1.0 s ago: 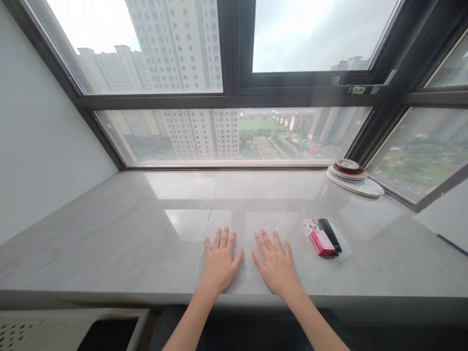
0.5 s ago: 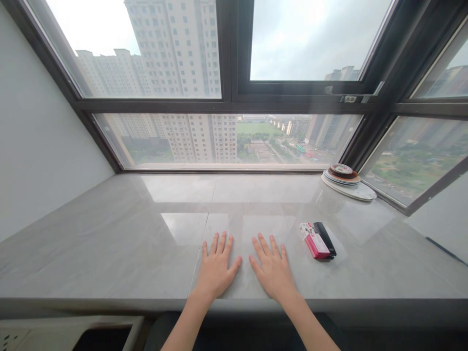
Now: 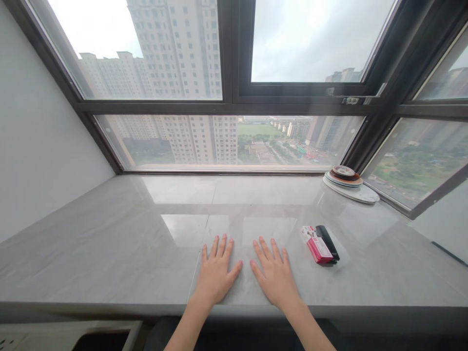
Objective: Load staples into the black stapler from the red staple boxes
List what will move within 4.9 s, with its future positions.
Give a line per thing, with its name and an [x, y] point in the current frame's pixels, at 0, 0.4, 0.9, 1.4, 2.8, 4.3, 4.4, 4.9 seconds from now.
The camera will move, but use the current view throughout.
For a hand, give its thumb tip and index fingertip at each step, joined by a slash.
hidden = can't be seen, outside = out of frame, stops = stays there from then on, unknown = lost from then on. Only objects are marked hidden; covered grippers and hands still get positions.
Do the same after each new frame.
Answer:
black stapler: [328, 244] [328, 244] [328, 244] [328, 244] [267, 251] [242, 252] [240, 250] [262, 250]
red staple box: [320, 249] [320, 249] [320, 249] [320, 249] [216, 227] [214, 231] stops

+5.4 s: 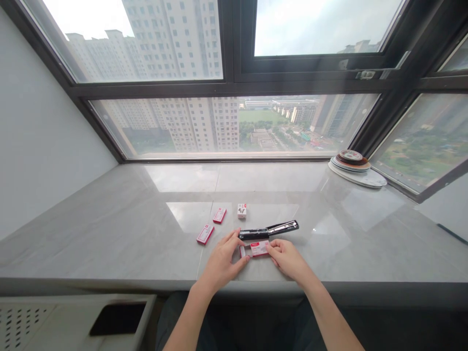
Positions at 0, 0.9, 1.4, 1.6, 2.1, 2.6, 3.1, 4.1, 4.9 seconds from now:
black stapler: [268, 232] [268, 232] [268, 232] [268, 232] [268, 231] [251, 231] [254, 230] [249, 233] [200, 226]
red staple box: [257, 249] [248, 251] [257, 250] [253, 251] [257, 250] [257, 250] [215, 237] hidden hidden
red staple box: [219, 214] [219, 214] [219, 214] [219, 214] [219, 214] [219, 214] [219, 214] [229, 220] hidden
small white staple box: [242, 211] [242, 211] [242, 211] [242, 211] [242, 211] [242, 211] [242, 211] [238, 221] [193, 217]
left hand: [246, 258]/[247, 249] [246, 257]/[248, 240] [236, 247]/[237, 248] [241, 247]/[242, 255] [252, 246]/[253, 237] [262, 254]/[259, 248] [219, 239]/[215, 231] [239, 237]/[241, 222] [191, 230]/[197, 218]
right hand: [266, 245]/[267, 253] [244, 234]/[244, 236] [276, 245]/[279, 253] [268, 250]/[271, 258] [285, 224]/[282, 219] [251, 235]/[255, 232] [254, 234]/[256, 230] [251, 232]/[247, 225] [201, 247]/[202, 225]

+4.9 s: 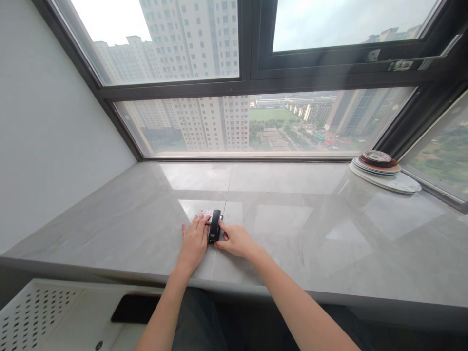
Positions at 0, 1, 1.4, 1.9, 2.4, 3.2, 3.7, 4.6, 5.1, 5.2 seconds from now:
black stapler: [215, 226] [215, 227] [215, 227] [215, 227] [215, 227] [215, 227] [215, 227] [215, 227] [244, 220] [258, 224]
left hand: [206, 229]/[211, 217] [201, 229]/[206, 216] [268, 252]/[266, 233] stops
right hand: [216, 247]/[216, 224] [245, 241]/[249, 219] [280, 250]/[280, 230] unknown

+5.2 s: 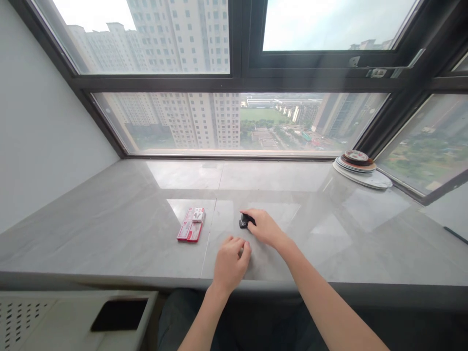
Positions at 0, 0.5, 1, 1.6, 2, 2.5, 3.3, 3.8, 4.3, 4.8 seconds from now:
black stapler: [248, 220] [260, 221] [271, 223] [271, 223] [271, 223] [271, 223] [271, 223] [271, 223] [274, 232] [274, 233]
red staple box: [195, 232] [195, 232] [195, 232] [251, 249] [267, 246] [266, 246] [273, 246] [270, 248] stops
left hand: [249, 245]/[251, 254] [257, 247]/[257, 228] [237, 239]/[235, 223] [252, 254]/[253, 244] [264, 254]/[263, 240] [260, 254]/[262, 235] [260, 254]/[263, 238] [260, 246]/[264, 241] [256, 240]/[254, 232] [256, 242]/[253, 235]
right hand: [249, 222]/[239, 212] [260, 212]/[260, 207] [309, 224]/[305, 221] [270, 245]/[269, 251] [275, 241]/[280, 250] [272, 243]/[272, 248] [284, 241]/[282, 242] [279, 253]/[273, 245] [265, 235]/[261, 234] [261, 235]/[259, 233]

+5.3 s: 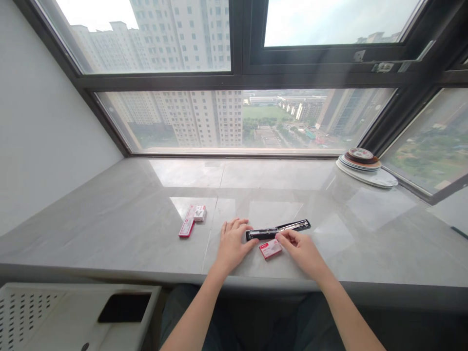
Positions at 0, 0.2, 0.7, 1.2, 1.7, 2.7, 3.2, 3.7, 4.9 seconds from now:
black stapler: [276, 231] [277, 231] [261, 231] [283, 226] [265, 233] [264, 234] [265, 237] stops
red staple box: [271, 249] [271, 249] [271, 249] [265, 251] [256, 241] [258, 256] [258, 256] [258, 256] hidden
red staple box: [191, 212] [191, 212] [191, 212] [191, 212] [191, 212] [191, 212] [191, 212] [196, 235] [258, 242]
red staple box: [186, 227] [186, 227] [186, 227] [186, 227] [186, 227] [254, 239] [256, 244] [256, 244] [257, 254]
small white staple box: [200, 213] [200, 213] [200, 213] [200, 213] [200, 213] [200, 213] [200, 213] [200, 213] [233, 218]
left hand: [257, 240]/[255, 233] [257, 240]/[255, 232] [257, 240]/[254, 232] [265, 259]/[279, 240] [260, 252]/[256, 219] [259, 254]/[256, 233] [216, 208]/[221, 202] [200, 244]/[198, 228] [232, 213]/[232, 214]
right hand: [281, 237]/[278, 239] [300, 230]/[299, 229] [265, 234]/[264, 228] [281, 221]/[280, 228] [268, 232]/[261, 230] [268, 233]/[263, 234] [269, 236]/[265, 236] [269, 236]/[266, 236] [261, 259]/[262, 236]

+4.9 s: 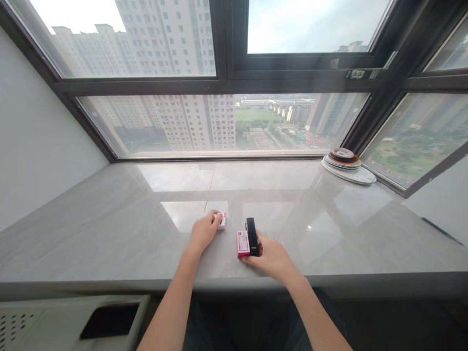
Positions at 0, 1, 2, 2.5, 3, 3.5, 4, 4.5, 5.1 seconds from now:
black stapler: [252, 237] [300, 220] [321, 218] stops
red staple box: [243, 242] [293, 225] [313, 223] stops
small white staple box: [220, 220] hidden [304, 209] stops
right hand: [247, 259]/[248, 236] [297, 240]/[294, 233] [253, 243]/[254, 225] unknown

